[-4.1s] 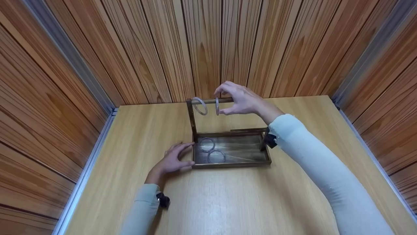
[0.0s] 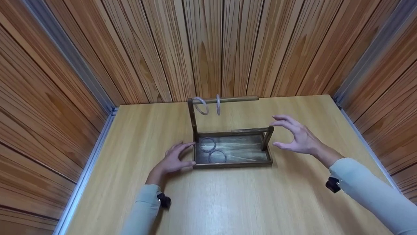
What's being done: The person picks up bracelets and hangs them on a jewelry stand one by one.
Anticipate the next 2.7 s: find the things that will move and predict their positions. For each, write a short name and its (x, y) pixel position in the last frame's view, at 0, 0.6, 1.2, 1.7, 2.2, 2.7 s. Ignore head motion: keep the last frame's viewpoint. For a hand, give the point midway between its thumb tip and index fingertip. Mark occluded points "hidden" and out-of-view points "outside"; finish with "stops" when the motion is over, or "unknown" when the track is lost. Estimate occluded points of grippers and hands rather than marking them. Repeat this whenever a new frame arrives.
right hand: (275, 134) (276, 140) (273, 152) (271, 154) stops

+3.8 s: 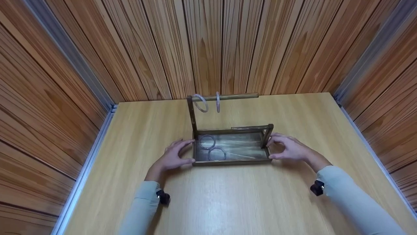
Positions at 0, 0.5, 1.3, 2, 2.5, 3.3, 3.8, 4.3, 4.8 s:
left hand: (197, 150) (196, 145) (203, 146) (214, 150) (219, 151) (222, 154) (222, 157) (223, 156) (225, 156)

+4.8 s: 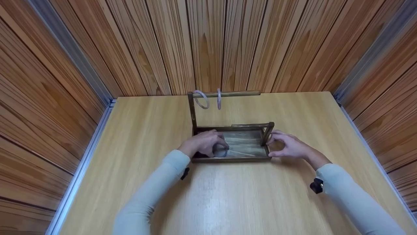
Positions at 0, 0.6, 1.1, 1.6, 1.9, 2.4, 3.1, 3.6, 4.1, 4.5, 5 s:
grayish mauve ring bracelet: (220, 150) (220, 149) (220, 148) (220, 147) (220, 145) (217, 143) (216, 141) (218, 138) (223, 138) (228, 137) (233, 133)
left hand: (224, 153) (225, 152) (225, 151) (226, 149) (226, 148) (225, 147) (224, 144) (225, 141) (228, 140) (233, 138) (238, 135)

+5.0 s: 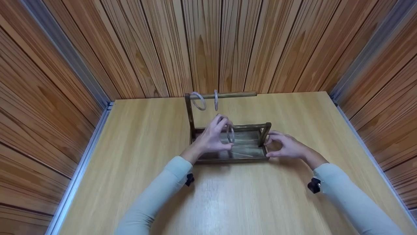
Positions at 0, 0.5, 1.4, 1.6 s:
grayish mauve ring bracelet: (231, 134) (234, 133) (244, 128) (246, 127)
left hand: (236, 136) (239, 134) (247, 130) (250, 129)

